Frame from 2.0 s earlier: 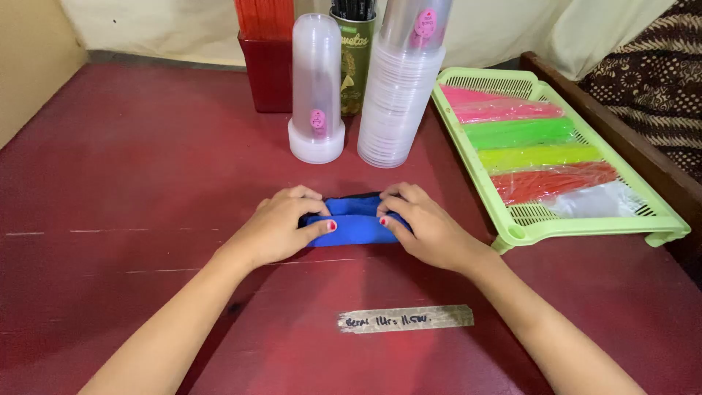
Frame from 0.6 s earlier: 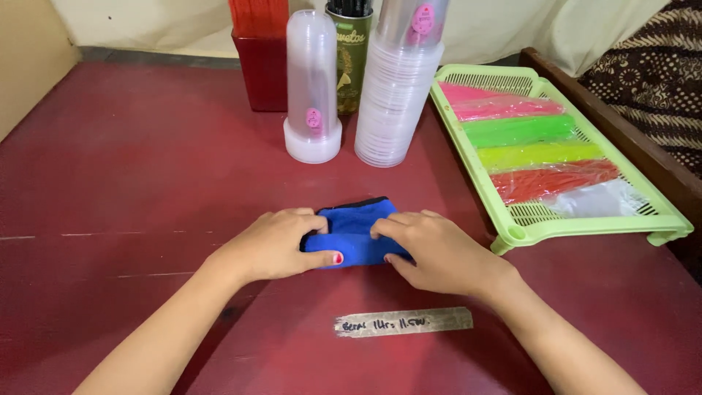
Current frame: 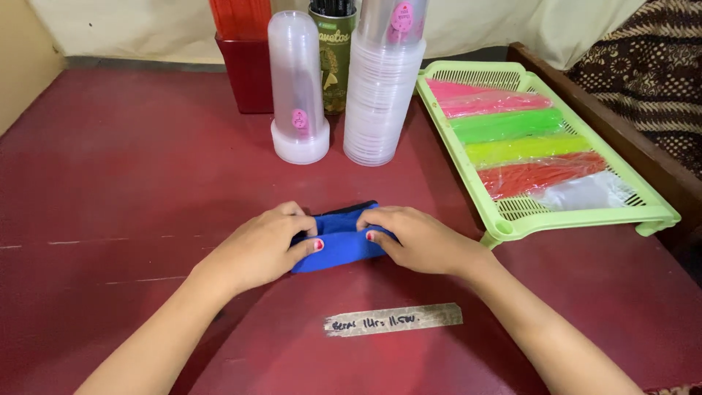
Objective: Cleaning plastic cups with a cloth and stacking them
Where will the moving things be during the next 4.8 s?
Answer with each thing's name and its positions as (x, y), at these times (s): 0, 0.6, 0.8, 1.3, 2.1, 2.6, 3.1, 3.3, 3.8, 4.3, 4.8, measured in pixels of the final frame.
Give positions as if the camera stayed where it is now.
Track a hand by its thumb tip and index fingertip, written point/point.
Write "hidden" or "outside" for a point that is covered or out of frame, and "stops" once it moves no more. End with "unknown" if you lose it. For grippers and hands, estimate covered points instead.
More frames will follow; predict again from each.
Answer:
blue cloth with black edging: (340, 241) (335, 265) (336, 266) (350, 259) (332, 251) (335, 238) (353, 272) (366, 290) (362, 311) (355, 352) (373, 359)
left hand: (315, 247)/(310, 248) (317, 255)/(310, 256) (311, 259)/(309, 250) (337, 301)/(330, 262) (314, 233)/(314, 241) (344, 270)/(323, 221) (363, 305)/(341, 256) (367, 322)/(348, 270) (346, 244)/(334, 212) (345, 254)/(341, 227) (340, 389)/(334, 346)
right hand: (371, 235)/(353, 226) (371, 237)/(364, 250) (370, 240)/(363, 251) (372, 236)/(371, 247) (342, 268)/(339, 232) (341, 248)/(339, 227) (358, 283)/(364, 267) (369, 305)/(375, 287) (361, 312)/(359, 245) outside/(336, 299) (382, 319)/(375, 329)

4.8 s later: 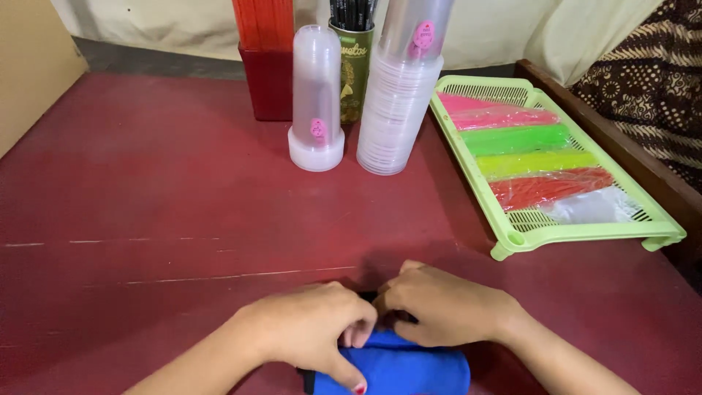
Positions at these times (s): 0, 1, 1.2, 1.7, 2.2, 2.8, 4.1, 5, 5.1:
blue cloth with black edging: (389, 363) (370, 326) (377, 270) (424, 195) (431, 190) (441, 180) (456, 205) stops
clear plastic cup with pink sticker: (415, 24) (415, 24) (415, 24) (415, 24) (415, 24) (415, 24) (415, 24) outside outside
left hand: (359, 392)/(351, 349) (355, 343)/(353, 305) (356, 290)/(360, 245) (339, 280)/(337, 259) (340, 281)/(339, 261) (340, 284)/(339, 261) (365, 261)/(368, 211) (420, 105)/(376, 50) (424, 105)/(377, 56)
right hand: (398, 325)/(390, 334) (384, 333)/(385, 314) (399, 275)/(406, 269) (438, 195)/(423, 177) (412, 197)/(429, 173) (444, 206)/(456, 173) (444, 166)/(459, 135) (381, 28)/outside (384, 32)/outside

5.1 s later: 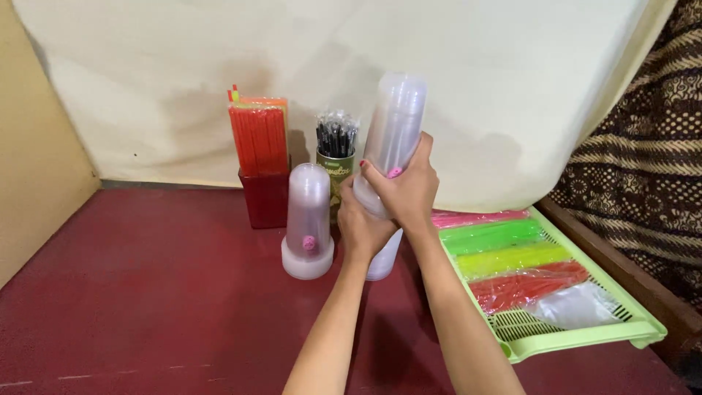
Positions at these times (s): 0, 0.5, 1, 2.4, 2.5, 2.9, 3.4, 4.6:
blue cloth with black edging: (444, 301) (444, 301) (444, 301) (444, 301) (444, 301) (426, 270) (427, 263) (330, 346)
clear plastic cup with pink sticker: (395, 132) (394, 137) (401, 135) (397, 310) (396, 313) (353, 289) (357, 301) (357, 299)
left hand: (402, 216)/(358, 175) (404, 218)/(359, 178) (412, 217)/(366, 179) (326, 337)/(345, 303) (326, 337)/(356, 307) (299, 313)/(311, 284) (301, 317)/(312, 290) (352, 379)/(303, 324)
right hand: (362, 163)/(410, 137) (378, 171)/(396, 144) (388, 162)/(390, 139) (383, 344)/(391, 286) (387, 339)/(384, 281) (399, 323)/(411, 271) (429, 297)/(440, 278) (352, 372)/(316, 366)

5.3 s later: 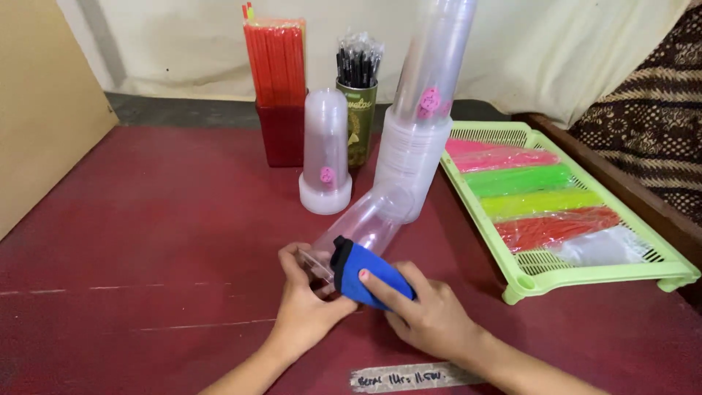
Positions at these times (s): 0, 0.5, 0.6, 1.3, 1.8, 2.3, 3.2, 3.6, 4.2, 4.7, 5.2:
blue cloth with black edging: (369, 274) (411, 232) (386, 264) (401, 239) (391, 240) (358, 282) (375, 279) (425, 249) (448, 258) (393, 287) (397, 321)
clear plastic cup with pink sticker: (360, 234) (369, 254) (373, 248) (365, 250) (356, 243) (356, 230) (348, 230) (357, 241) (369, 243) (335, 223) (345, 233)
left hand: (359, 295)/(314, 255) (368, 302)/(328, 267) (365, 298)/(330, 265) (338, 268)/(333, 272) (311, 257)/(345, 257) (297, 245)/(339, 240) (311, 255)/(319, 263) (345, 277)/(324, 255) (345, 275)/(331, 254) (331, 270)/(296, 246) (344, 282)/(292, 233)
right hand: (391, 301)/(366, 275) (422, 261)/(420, 214) (401, 297)/(384, 251) (413, 273)/(406, 225) (404, 275)/(393, 234) (380, 311)/(355, 286) (379, 317)/(371, 260) (416, 274)/(427, 247) (439, 282)/(449, 242) (422, 303)/(408, 281) (423, 333)/(406, 309)

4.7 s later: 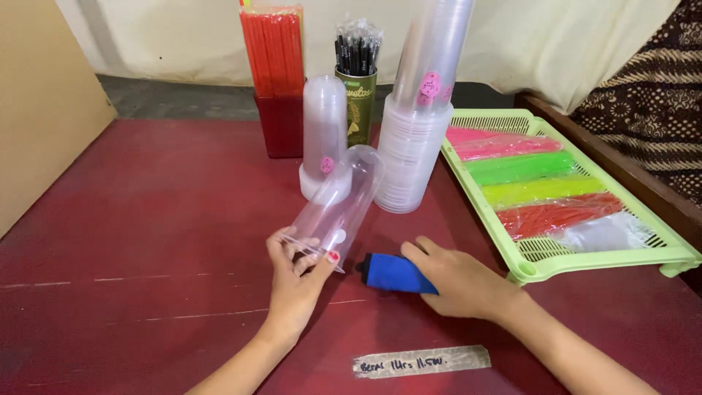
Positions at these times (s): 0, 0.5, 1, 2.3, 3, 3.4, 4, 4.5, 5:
blue cloth with black edging: (395, 273) (399, 307) (397, 291) (367, 274) (388, 253) (360, 294) (442, 216) (376, 278) (364, 297)
clear plastic cup with pink sticker: (336, 211) (346, 220) (343, 212) (377, 227) (386, 230) (381, 226) (380, 234) (378, 228) (384, 224)
left hand: (332, 256)/(298, 233) (345, 269)/(293, 220) (343, 266)/(302, 223) (319, 255)/(346, 246) (332, 260)/(343, 239) (322, 255)/(355, 238) (349, 273)/(338, 232) (316, 251)/(332, 242) (317, 253)/(335, 241)
right hand: (423, 289)/(410, 268) (425, 317)/(407, 295) (422, 305)/(401, 243) (390, 292)/(398, 276) (400, 275)/(407, 257) (387, 312)/(387, 288) (448, 227)/(466, 215) (393, 296)/(399, 280) (385, 311)/(389, 296)

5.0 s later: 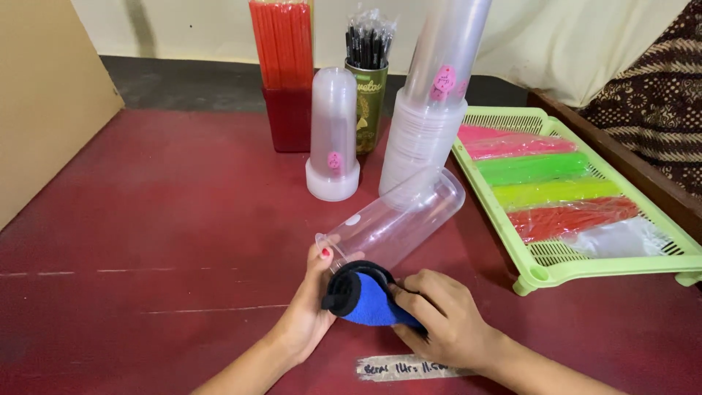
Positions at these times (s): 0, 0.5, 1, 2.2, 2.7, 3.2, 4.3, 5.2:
blue cloth with black edging: (371, 298) (409, 248) (435, 230) (447, 221) (387, 272) (375, 292) (383, 282) (437, 235)
clear plastic cup with pink sticker: (393, 224) (395, 234) (389, 237) (388, 234) (384, 219) (382, 220) (393, 222) (392, 231)
left hand: (323, 252)/(342, 240) (347, 261)/(344, 240) (360, 272)/(343, 241) (348, 255)/(356, 220) (350, 263)/(344, 232) (311, 238)/(350, 223) (343, 256)/(338, 225) (369, 288)/(354, 234)
right hand: (391, 314)/(397, 298) (421, 270)/(435, 256) (438, 243)/(455, 231) (451, 238)/(471, 226) (402, 297)/(414, 281) (396, 311)/(402, 289) (399, 307)/(407, 284) (442, 254)/(460, 240)

